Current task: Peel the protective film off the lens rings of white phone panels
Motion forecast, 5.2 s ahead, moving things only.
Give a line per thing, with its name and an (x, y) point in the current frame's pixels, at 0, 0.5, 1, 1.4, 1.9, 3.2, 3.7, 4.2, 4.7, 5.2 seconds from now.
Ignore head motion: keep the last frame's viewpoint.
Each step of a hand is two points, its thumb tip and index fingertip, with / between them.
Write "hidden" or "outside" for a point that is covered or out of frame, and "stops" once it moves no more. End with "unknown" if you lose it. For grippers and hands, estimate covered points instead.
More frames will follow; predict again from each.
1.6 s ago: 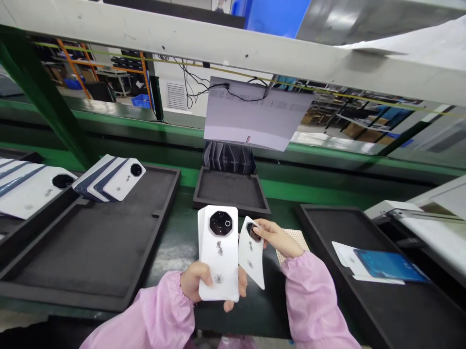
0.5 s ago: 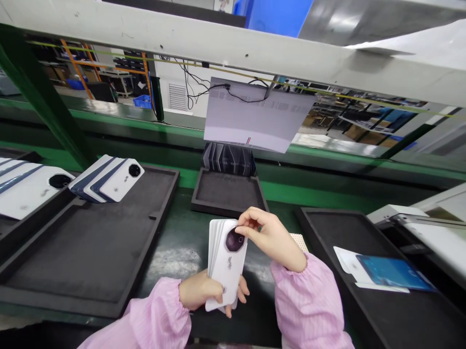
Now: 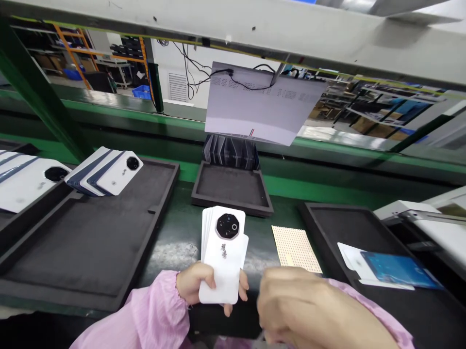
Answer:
white phone panel: (223, 255) (224, 256) (226, 257) (227, 258) (226, 258) (245, 257) stops
clear lens protective film: (240, 236) (246, 236) (252, 236) (234, 231) (235, 231) hidden hidden hidden hidden hidden
clear lens protective film: hidden hidden hidden hidden hidden (221, 224) (230, 232) (243, 245) (263, 265) (233, 228)
left hand: (211, 287)/(244, 288) (212, 289)/(248, 286) (211, 291)/(248, 293) (213, 293)/(251, 296) (214, 294)/(251, 295) (209, 283)/(241, 277) (215, 292)/(242, 285) (209, 280)/(238, 279) (210, 282)/(243, 282) (213, 285)/(248, 290)
right hand: (265, 317)/(259, 341) (285, 267)/(273, 278) (264, 227)/(259, 233) (249, 224)/(245, 229) (248, 224)/(245, 230) (242, 220)/(239, 216) (234, 221)/(235, 222) (247, 286)/(251, 302) (288, 259)/(276, 265) (256, 220)/(247, 225)

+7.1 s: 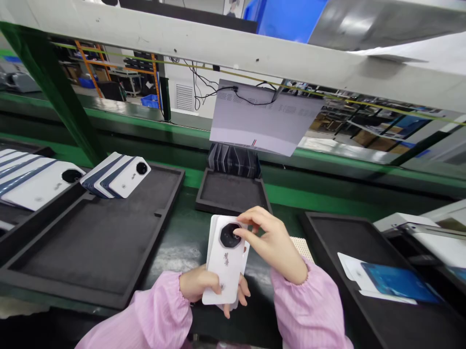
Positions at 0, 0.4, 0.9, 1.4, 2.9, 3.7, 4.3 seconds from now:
white phone panel: (225, 260) (230, 262) (224, 256) (226, 257) (230, 262) (248, 258) (248, 258)
clear lens protective film: (231, 235) (238, 240) (262, 290) (257, 237) (240, 235) hidden hidden
right hand: (240, 226)/(241, 224) (242, 230)/(246, 235) (279, 287)/(274, 294) (269, 229)/(265, 234) (247, 222)/(246, 223) (247, 226)/(248, 224) (250, 230)/(253, 235)

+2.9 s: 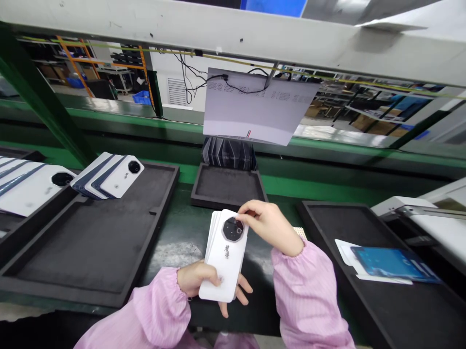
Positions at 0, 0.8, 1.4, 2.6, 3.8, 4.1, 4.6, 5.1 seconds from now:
stack of white phone panels: (221, 255) (218, 253) (218, 252) (217, 249) (217, 248) (216, 247) (216, 251) (188, 231)
white phone panel: (224, 256) (242, 251) stops
white phone panel: hidden (225, 252) (225, 251) (222, 249) (222, 248) (222, 247) (224, 250) (240, 238)
clear lens protective film: hidden (233, 229) (235, 229) (231, 223) (230, 222) (229, 221) (233, 225) (252, 220)
left hand: (219, 286)/(249, 287) (213, 287)/(241, 281) (215, 282)/(241, 280) (213, 276)/(241, 277) (213, 276)/(242, 273) (212, 276)/(241, 265) (213, 280)/(245, 281) (189, 256)/(216, 218)
right hand: (240, 215)/(239, 216) (240, 220)/(240, 217) (242, 223)/(245, 228) (239, 215)/(235, 214) (239, 218)/(232, 213) (236, 223)/(231, 204) (242, 215)/(243, 211) (260, 216)/(261, 218)

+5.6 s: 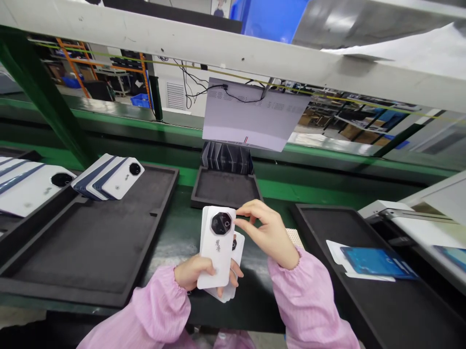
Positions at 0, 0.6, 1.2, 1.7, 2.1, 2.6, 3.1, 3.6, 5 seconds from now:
stack of white phone panels: (216, 247) (216, 246) (216, 246) (219, 249) (220, 250) (219, 250) (221, 249) (208, 241) (214, 245)
white phone panel: (217, 247) (217, 246) (217, 246) (220, 249) (221, 249) (221, 249) (223, 249) (235, 250) (239, 253)
clear lens protective film: (221, 223) (233, 220) (247, 217) (227, 225) (228, 225) (227, 225) (230, 224) (242, 230) hidden
clear lens protective film: hidden hidden hidden hidden hidden hidden hidden (207, 215) (245, 284)
left hand: (213, 275)/(239, 272) (214, 267)/(236, 262) (213, 269)/(241, 257) (216, 272)/(239, 276) (216, 273)/(242, 276) (216, 273)/(243, 273) (218, 275)/(245, 275) (207, 263)/(230, 229) (212, 267)/(238, 248)
right hand: (237, 218)/(236, 216) (238, 249)/(239, 258) (256, 210)/(253, 211) (239, 216)/(235, 219) (239, 215)/(235, 219) (236, 216)/(233, 220) (228, 225)/(228, 219) (245, 225)/(246, 224) (253, 269)/(252, 278)

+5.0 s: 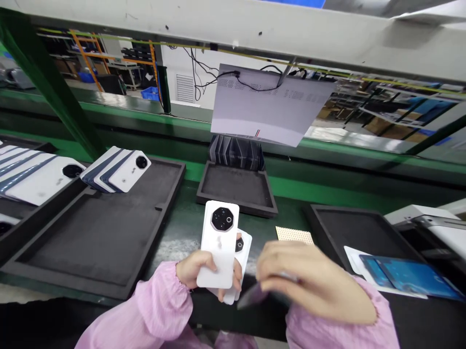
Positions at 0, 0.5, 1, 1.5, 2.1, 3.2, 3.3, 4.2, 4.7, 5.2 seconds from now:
stack of white phone panels: (218, 244) (221, 247) (222, 249) (222, 250) (225, 250) (225, 246) stops
clear lens protective film: (251, 296) (243, 219) (231, 224) (242, 215) (253, 197) (229, 200) (228, 202) (227, 203) (229, 203) (236, 205)
left hand: (215, 268)/(244, 249) (217, 272)/(245, 257) (218, 275)/(242, 284) (218, 275)/(248, 264) (222, 273)/(253, 248) (220, 276)/(250, 281) (220, 276)/(250, 282) (221, 276)/(250, 280) (220, 275)/(251, 276) (221, 270)/(252, 245)
right hand: (261, 279)/(259, 290) (258, 211)/(252, 214) (245, 215)/(239, 219) (255, 206)/(250, 208) (268, 200)/(263, 197) (226, 229)/(228, 202) (228, 226)/(228, 203) (231, 226)/(229, 202) (231, 220)/(231, 199) (245, 205)/(242, 203)

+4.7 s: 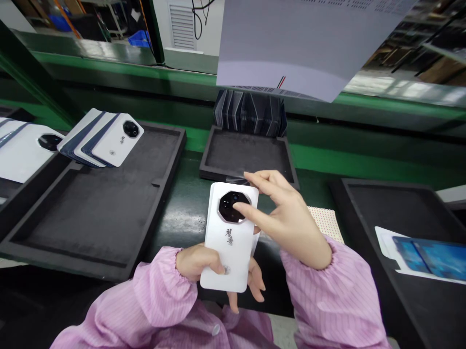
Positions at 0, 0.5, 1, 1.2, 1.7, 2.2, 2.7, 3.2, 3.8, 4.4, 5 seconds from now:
stack of white phone panels: (229, 237) (227, 237) (226, 246) (228, 242) (225, 237) (225, 237) (224, 236) (225, 237) (227, 238) (228, 245) (231, 248)
clear lens protective film: (236, 181) (246, 185) (256, 214) (269, 204) (265, 217) (268, 223) (269, 224) (271, 223) hidden hidden hidden
left hand: (223, 273)/(263, 276) (225, 270)/(264, 233) (223, 272)/(266, 250) (226, 273)/(258, 233) (221, 270)/(255, 230) (221, 269)/(254, 228) (221, 270)/(254, 228) (222, 271)/(254, 229) (224, 271)/(254, 241) (222, 278)/(253, 268) (220, 280)/(260, 246)
right hand: (239, 205)/(239, 176) (260, 185)/(254, 182) (267, 213)/(259, 217) (283, 206)/(282, 200) (277, 221)/(277, 213) (280, 225)/(283, 211) (280, 225)/(283, 214) (283, 224)/(287, 217) (267, 238)/(265, 222) (229, 270)/(230, 230) (328, 263)/(335, 252)

